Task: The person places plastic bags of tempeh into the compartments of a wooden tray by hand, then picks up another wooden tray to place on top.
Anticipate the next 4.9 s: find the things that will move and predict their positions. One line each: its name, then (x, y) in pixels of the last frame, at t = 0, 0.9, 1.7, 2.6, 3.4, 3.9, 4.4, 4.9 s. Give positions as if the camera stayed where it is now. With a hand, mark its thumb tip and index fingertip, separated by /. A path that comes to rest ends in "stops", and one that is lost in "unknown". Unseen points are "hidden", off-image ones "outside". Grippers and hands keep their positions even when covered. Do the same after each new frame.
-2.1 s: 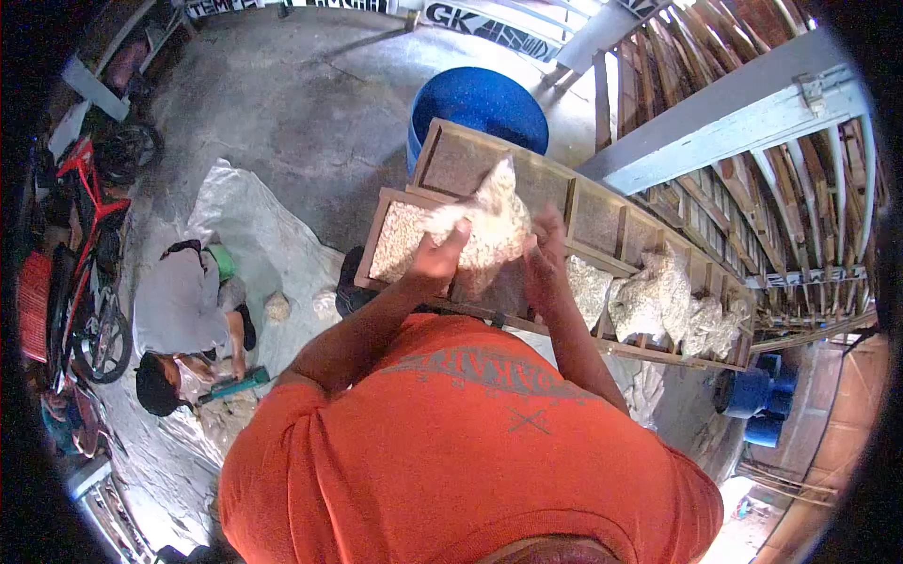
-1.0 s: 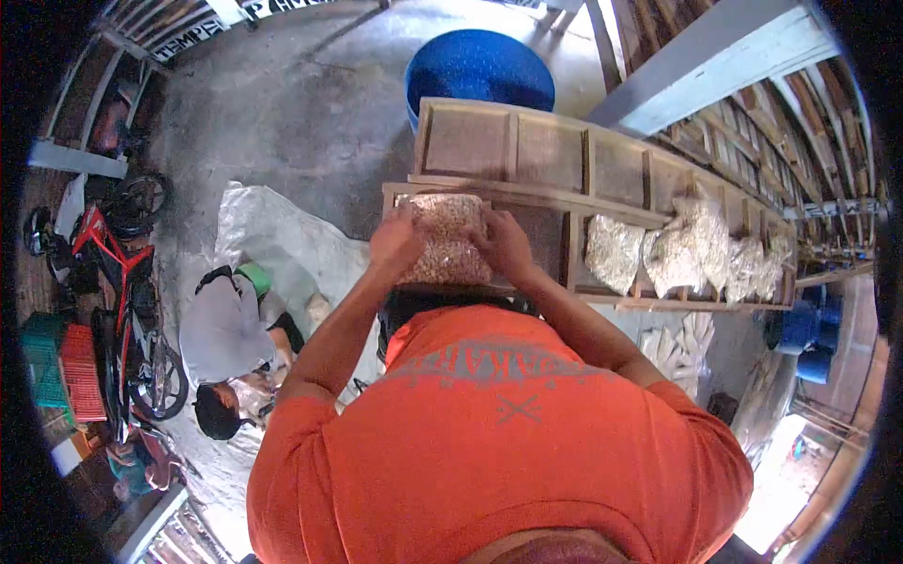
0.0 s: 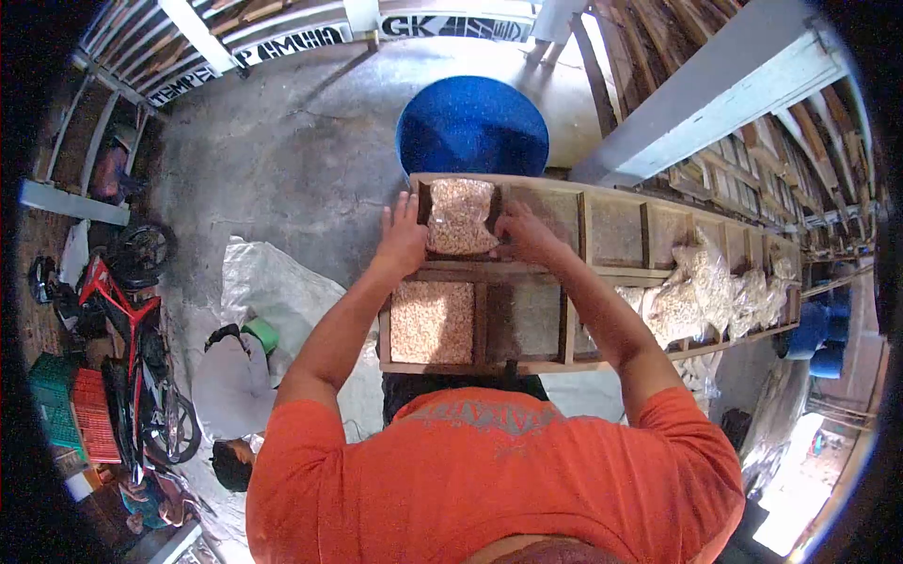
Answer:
clear plastic bag of tempeh soybeans: (632, 305) (615, 316) (533, 270) (438, 314) (518, 304) (523, 320) stops
left hand: (419, 241)/(416, 235) (493, 211)/(479, 182) (521, 297)/(529, 260) (397, 295)/(398, 284) (516, 308)/(507, 294) (500, 358)/(500, 344) (568, 334)/(556, 296) (572, 337)/(545, 293)
right hand: (499, 245)/(501, 231) (586, 315)/(615, 294) (572, 301)/(565, 273) (481, 287)/(477, 280) (541, 312)/(551, 296) (563, 351)/(560, 343) (680, 317)/(706, 310) (667, 311)/(684, 304)

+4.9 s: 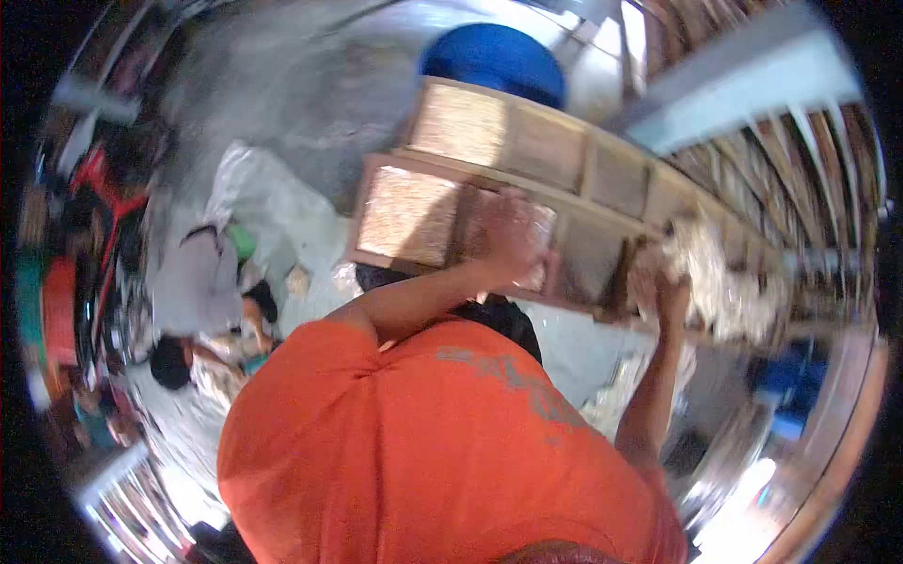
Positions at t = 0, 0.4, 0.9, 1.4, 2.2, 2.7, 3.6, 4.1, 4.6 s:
clear plastic bag of tempeh soybeans: (652, 279) (576, 202) (491, 222) (487, 234) (475, 230) (557, 138) (547, 149) stops
left hand: (557, 257)/(535, 204) (561, 236)/(564, 199) (474, 199)/(466, 178) (432, 182)/(442, 174) (452, 188)/(448, 177) (553, 118)/(543, 97) (511, 160)/(512, 150) (591, 156)/(584, 123) (588, 145)/(583, 111)
right hand: (658, 271)/(677, 272) (589, 222)/(571, 203) (518, 211)/(508, 197) (522, 222)/(534, 215) (514, 222)/(527, 215) (585, 127)/(594, 121) (587, 182)/(583, 174) (642, 277)/(669, 257) (639, 278)/(663, 259)

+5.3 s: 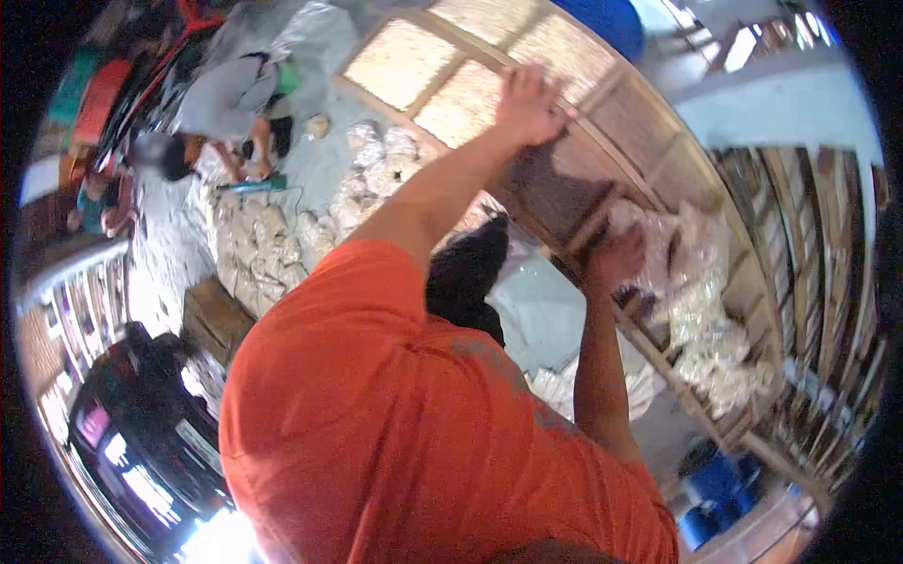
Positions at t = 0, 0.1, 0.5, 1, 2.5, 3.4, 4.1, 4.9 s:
clear plastic bag of tempeh soybeans: (642, 247) (645, 242) (651, 243) (635, 193) (484, 112) (502, 121) (561, 196) (566, 182)
left hand: (575, 108)/(561, 69) (574, 108)/(559, 70) (567, 122)/(551, 73) (614, 227)/(627, 185) (432, 65)/(443, 47) (461, 60)/(465, 51) (551, 168)/(552, 150) (523, 173)/(524, 166)
right hand: (613, 225)/(638, 220) (616, 224)/(637, 221) (623, 230)/(641, 228) (648, 219)/(649, 176) (498, 161)/(522, 164) (546, 105)/(550, 98) (580, 197)/(591, 191) (573, 231)/(581, 222)

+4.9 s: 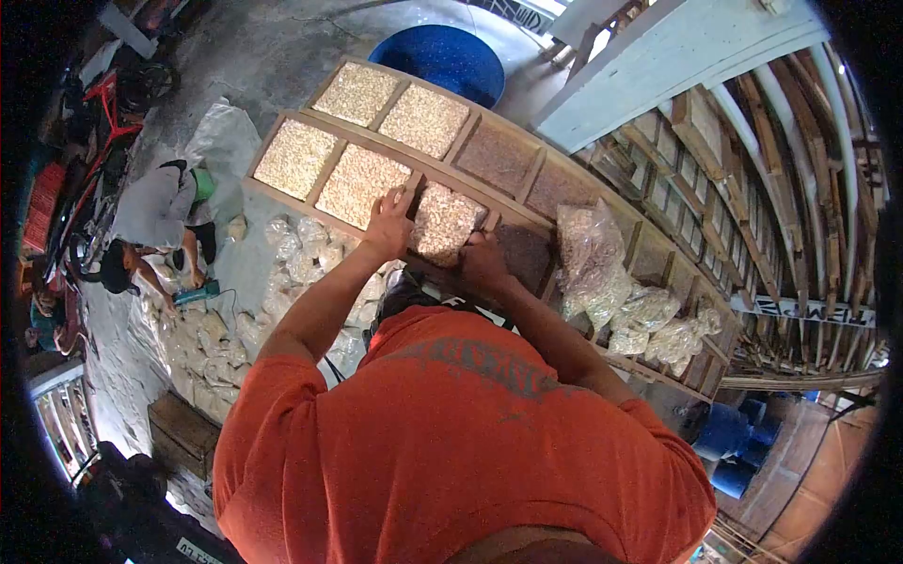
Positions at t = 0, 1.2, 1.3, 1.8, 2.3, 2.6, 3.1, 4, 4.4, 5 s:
clear plastic bag of tempeh soybeans: (587, 243) (527, 219) (528, 212) (490, 234) (455, 229) (452, 228) (449, 230) (511, 150) (510, 161) (497, 154)
left hand: (407, 227)/(408, 221) (499, 267)/(486, 192) (509, 250)/(494, 179) (456, 219)/(461, 217) (426, 193)/(434, 168) (430, 176)/(444, 168) (433, 179)/(452, 169) (505, 139)/(503, 129) (490, 147)/(490, 144) (465, 153)/(463, 147)
right hand: (461, 261)/(467, 253) (538, 208)/(539, 207) (531, 210)/(531, 195) (499, 207)/(496, 195) (513, 222)/(525, 204) (480, 240)/(487, 240) (503, 208)/(506, 204) (529, 148)/(533, 141) (513, 153)/(522, 153) (507, 181)/(508, 177)

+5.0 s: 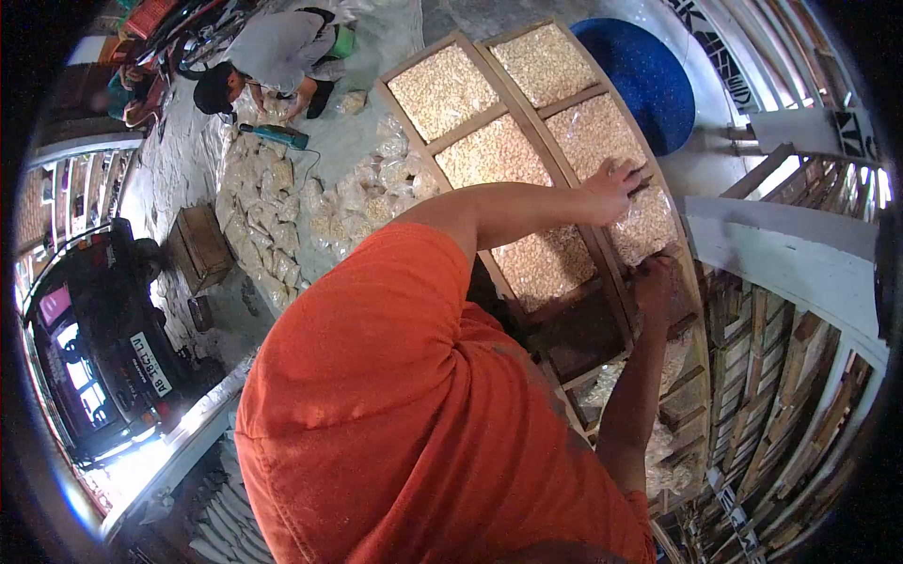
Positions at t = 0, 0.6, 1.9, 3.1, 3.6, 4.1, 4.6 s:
clear plastic bag of tempeh soybeans: hidden hidden (672, 353) (555, 283) (557, 288) (588, 334) (591, 351)
left hand: (615, 208)/(617, 199) (682, 267)/(700, 234) (624, 277)/(634, 237) (553, 250)/(559, 216) (568, 251)/(572, 239) (604, 317)/(618, 295) (568, 349)/(584, 330)
right hand: (631, 261)/(635, 256) (663, 338)/(682, 338) (664, 354)/(678, 359) (602, 310)/(613, 300) (589, 307)/(606, 303) (601, 355)/(618, 349) (579, 391)/(602, 384)

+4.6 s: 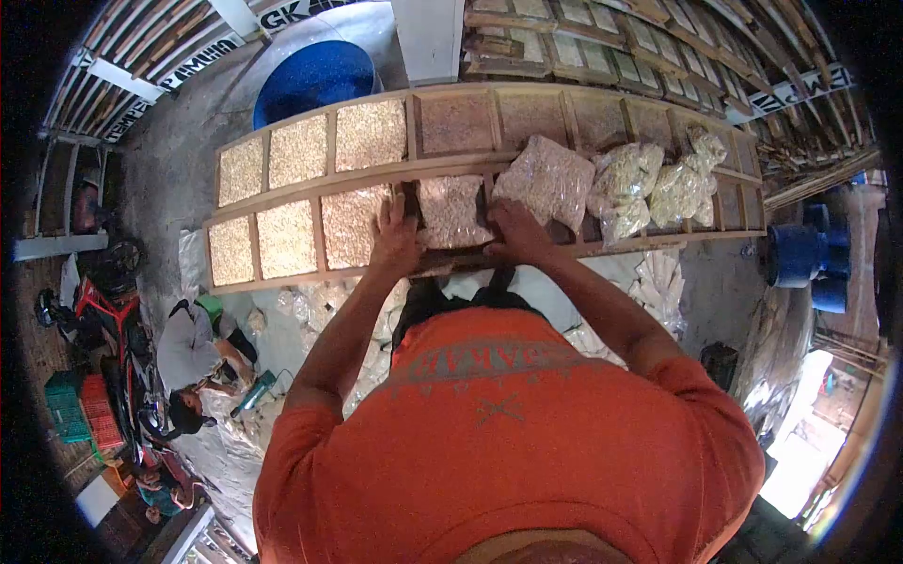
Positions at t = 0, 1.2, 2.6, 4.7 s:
clear plastic bag of tempeh soybeans: (454, 211) (435, 210) stops
clear plastic bag of tempeh soybeans: (545, 182) (542, 182) (543, 188) (464, 199)
left hand: (424, 234)/(415, 213) (481, 199)/(462, 168) (475, 207)/(464, 178) (387, 206)/(430, 183)
right hand: (492, 237)/(489, 209) (534, 208)/(528, 187) (546, 196)/(549, 177) (456, 194)/(455, 187)

